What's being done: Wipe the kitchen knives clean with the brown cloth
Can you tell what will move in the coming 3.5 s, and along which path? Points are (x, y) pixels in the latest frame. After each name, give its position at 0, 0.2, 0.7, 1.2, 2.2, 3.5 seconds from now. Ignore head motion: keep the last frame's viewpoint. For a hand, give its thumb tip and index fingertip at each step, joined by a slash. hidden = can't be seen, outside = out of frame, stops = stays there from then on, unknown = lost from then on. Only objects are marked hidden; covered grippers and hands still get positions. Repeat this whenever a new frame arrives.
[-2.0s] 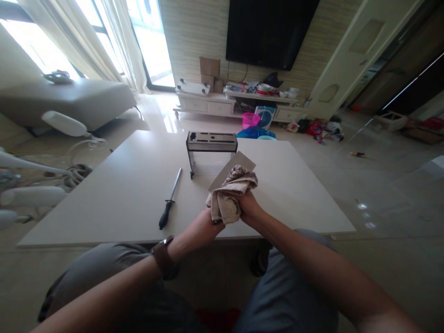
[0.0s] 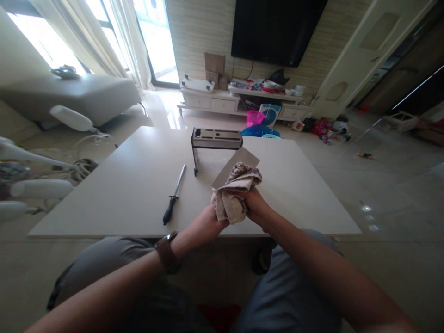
brown patterned cloth: (236, 191) (235, 191) (235, 190) (256, 175) (248, 179) (239, 187)
left hand: (235, 218)/(239, 213) (235, 219)/(240, 211) (234, 220)/(240, 211) (232, 222)/(227, 223) (234, 216)/(231, 216) (233, 219)/(236, 211)
right hand: (227, 191)/(230, 183) (227, 191)/(230, 183) (227, 193)/(230, 185) (248, 172)/(250, 168) (239, 178)/(244, 172) (230, 188)/(233, 179)

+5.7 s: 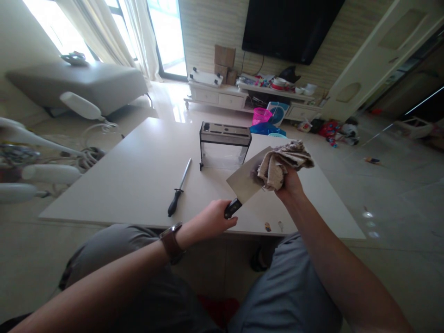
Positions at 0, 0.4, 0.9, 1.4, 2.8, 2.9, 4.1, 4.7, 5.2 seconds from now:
steel cleaver with black handle: (248, 179) (245, 177) (241, 172) stops
brown patterned cloth: hidden (268, 171) (248, 182) stops
left hand: (238, 220)/(230, 219) (238, 218)/(230, 218) (237, 215)/(236, 215) stops

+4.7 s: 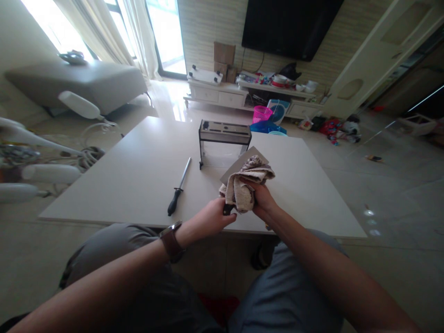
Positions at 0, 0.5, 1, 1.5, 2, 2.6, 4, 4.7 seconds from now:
steel cleaver with black handle: (239, 172) (239, 172) (239, 172) (239, 172) (243, 179) (243, 182) (236, 172) (236, 172)
brown patterned cloth: (246, 182) (246, 182) (246, 182) (246, 182) (258, 176) (272, 169) (241, 186) (241, 186)
left hand: (237, 215)/(236, 215) (237, 215)/(238, 213) (237, 216)/(238, 213) (237, 215)/(237, 214) (236, 219)/(229, 219) (234, 222)/(228, 222) (237, 215)/(240, 213) (237, 216)/(239, 214)

